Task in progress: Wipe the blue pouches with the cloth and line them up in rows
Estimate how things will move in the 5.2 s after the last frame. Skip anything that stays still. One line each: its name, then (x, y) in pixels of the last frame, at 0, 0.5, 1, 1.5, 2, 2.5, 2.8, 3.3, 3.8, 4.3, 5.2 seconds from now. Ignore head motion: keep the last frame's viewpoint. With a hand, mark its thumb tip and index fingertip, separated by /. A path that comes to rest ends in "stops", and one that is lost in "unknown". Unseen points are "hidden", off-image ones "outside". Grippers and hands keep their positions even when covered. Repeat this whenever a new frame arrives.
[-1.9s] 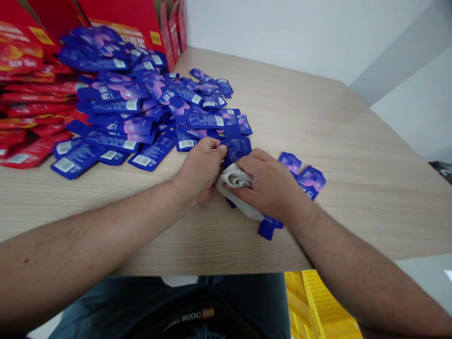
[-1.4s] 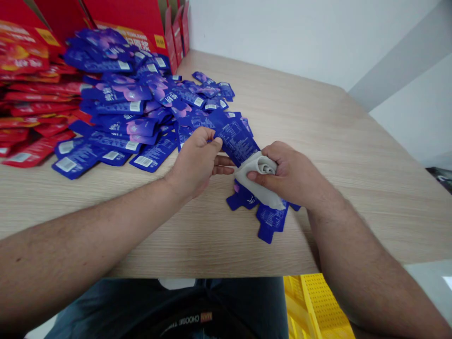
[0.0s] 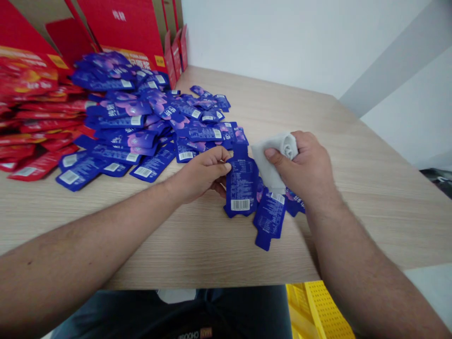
rolled light grey cloth: (274, 160) (268, 164) (264, 171) (276, 155) (273, 157) (271, 157) (279, 153) (267, 171) (243, 200) (245, 194) (258, 176)
blue pouch: (241, 181) (178, 112) (180, 114) stops
blue pouch: hidden (244, 182) (244, 182) (244, 182) (246, 183) (250, 180) (248, 165) (224, 171) (229, 177) (234, 174) (233, 191)
left hand: (235, 169)/(229, 165) (179, 119)/(182, 116) (183, 132)/(187, 133) (248, 193)/(244, 170) (247, 209)/(248, 178) (236, 188)/(236, 190) (232, 167)/(234, 167) (217, 147)/(217, 150) (227, 155)/(225, 161) (228, 158)/(224, 167) (236, 170)/(233, 179)
right hand: (267, 150)/(278, 152) (261, 156)/(273, 160) (256, 160)/(267, 165) (272, 146)/(281, 147) (268, 148)/(275, 149) (266, 149)/(274, 150) (274, 143)/(281, 145) (259, 163)/(262, 158) (233, 205)/(238, 197) (237, 196)/(240, 189) (248, 168)/(257, 165)

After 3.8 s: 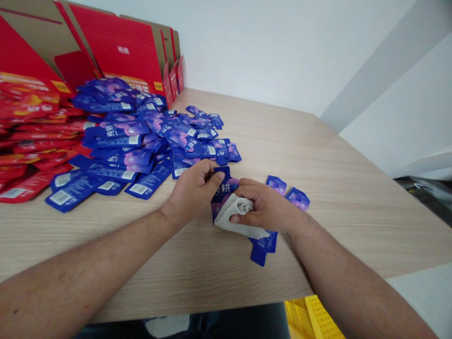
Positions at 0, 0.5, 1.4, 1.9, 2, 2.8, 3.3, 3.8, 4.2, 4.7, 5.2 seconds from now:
rolled light grey cloth: (237, 215) (239, 209) (251, 191) (250, 193) (251, 192) (234, 208) (242, 204) (255, 191) (231, 219) (248, 196) (231, 221)
blue pouch: (223, 193) (228, 190) (228, 206) (226, 211) (227, 211) (231, 186) (226, 181) (235, 220) (224, 185) (234, 214) (226, 186)
left hand: (220, 172)/(219, 177) (222, 175)/(219, 183) (229, 185)/(227, 195) (232, 187)/(227, 197) (234, 187)/(228, 197) (226, 177)/(223, 185) (218, 170)/(214, 174) (242, 198)/(242, 201) (220, 172)/(215, 174) (236, 189)/(234, 192) (219, 173)/(216, 176)
right hand: (228, 221)/(233, 212) (231, 211)/(234, 204) (241, 184)/(249, 180) (239, 184)/(251, 180) (240, 183)/(251, 179) (226, 204)/(235, 197) (233, 199)/(243, 192) (242, 179)/(254, 177) (223, 222)/(228, 210) (237, 189)/(246, 182) (224, 222)/(228, 210)

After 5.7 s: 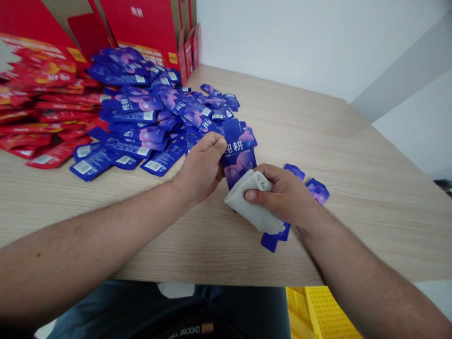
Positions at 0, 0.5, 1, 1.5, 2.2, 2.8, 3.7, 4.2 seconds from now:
rolled light grey cloth: (253, 201) (279, 201) (280, 193) (269, 182) (255, 195) (256, 189) (255, 190) (263, 187)
blue pouch: (238, 156) (239, 164) (238, 166) (244, 196) (247, 189) (249, 187) (241, 165) (236, 158)
left hand: (229, 141)/(223, 147) (234, 135)/(237, 132) (242, 142)/(230, 150) (256, 173)/(252, 178) (249, 169)/(240, 171) (248, 170)/(237, 171) (233, 150)/(229, 153) (225, 144)/(228, 145)
right hand: (239, 197)/(248, 188) (276, 173)/(256, 179) (276, 165)/(261, 175) (255, 170)/(267, 169) (249, 186)/(256, 179) (250, 181)/(257, 175) (249, 185)/(256, 179) (253, 181)/(260, 176)

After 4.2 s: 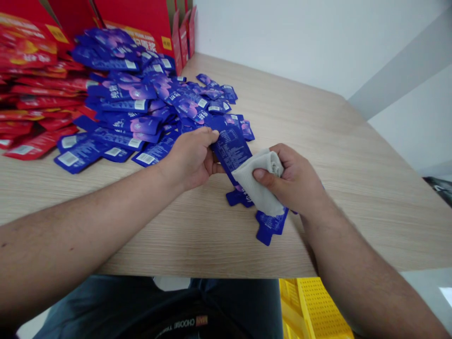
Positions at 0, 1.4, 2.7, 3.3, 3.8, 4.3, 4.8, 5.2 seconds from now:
rolled light grey cloth: (259, 181) (268, 188) (255, 191) (254, 185) (270, 157) (269, 157) (278, 155) (284, 164)
blue pouch: (232, 152) (240, 172) hidden (171, 119) (177, 143) stops
blue pouch: (246, 195) (246, 195) (246, 195) (246, 195) (246, 195) (258, 194) (254, 169) (236, 164)
left hand: (221, 136)/(223, 138) (238, 148)/(228, 148) unknown
right hand: (249, 175)/(256, 170) (252, 178)/(255, 176) (247, 181)/(250, 180) (250, 176)/(253, 173) (270, 146)/(274, 147) (268, 147)/(272, 147) (277, 142)/(280, 141) (278, 147)/(273, 148)

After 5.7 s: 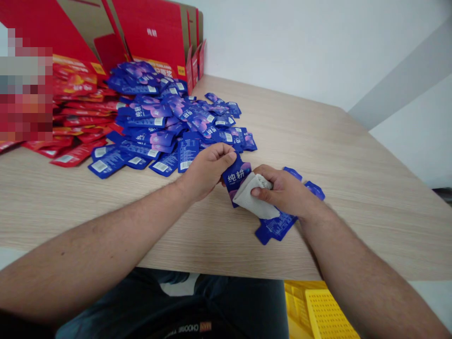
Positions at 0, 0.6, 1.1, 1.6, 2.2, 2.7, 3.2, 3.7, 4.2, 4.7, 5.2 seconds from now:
rolled light grey cloth: (254, 196) (258, 185) (256, 182) (256, 188) (246, 195) (251, 189) (253, 189) (256, 187) (250, 195) (264, 184) (262, 190)
blue pouch: (238, 177) (243, 182) (244, 180) (245, 183) (243, 185) (246, 182) (250, 185) (245, 173) (239, 170) (239, 173) (236, 173)
left hand: (237, 154)/(233, 159) (240, 162)/(234, 167) (240, 163)/(237, 166) (241, 165)/(236, 168) (241, 168)/(234, 170) (241, 167)/(236, 169) (245, 169)/(238, 174) (239, 161)/(236, 162) (230, 152)/(231, 150) (234, 156)/(237, 154) (230, 153)/(228, 151)
right hand: (248, 190)/(248, 185) (252, 174)/(257, 175) (253, 173)/(258, 170) (249, 183)/(254, 178) (241, 192)/(246, 186) (244, 189)/(248, 183) (246, 187)/(249, 182) (246, 188)/(250, 181) (249, 194)/(249, 185) (251, 179)/(259, 172) (249, 186)/(257, 177)

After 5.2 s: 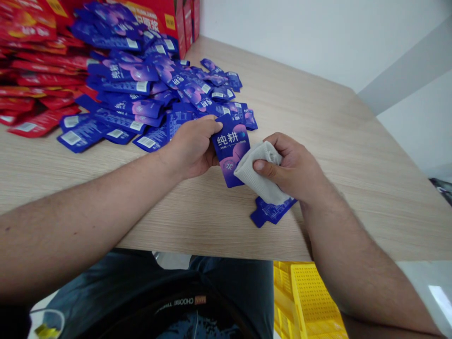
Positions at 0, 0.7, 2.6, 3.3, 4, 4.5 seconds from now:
rolled light grey cloth: (260, 172) (265, 168) (277, 187) (259, 171) (251, 169) (245, 174)
blue pouch: (232, 150) (234, 139) (246, 164) (247, 150) (246, 165) (246, 153)
left hand: (227, 128)/(224, 125) (222, 121)/(223, 117) (239, 119)/(235, 130) (238, 124)/(236, 137) (244, 148)/(236, 150) (237, 145)/(235, 145)
right hand: (246, 166)/(255, 158) (255, 163)/(263, 155) (280, 166)/(255, 171) (252, 162)/(253, 155) (242, 167)/(253, 159) (237, 173)/(242, 164)

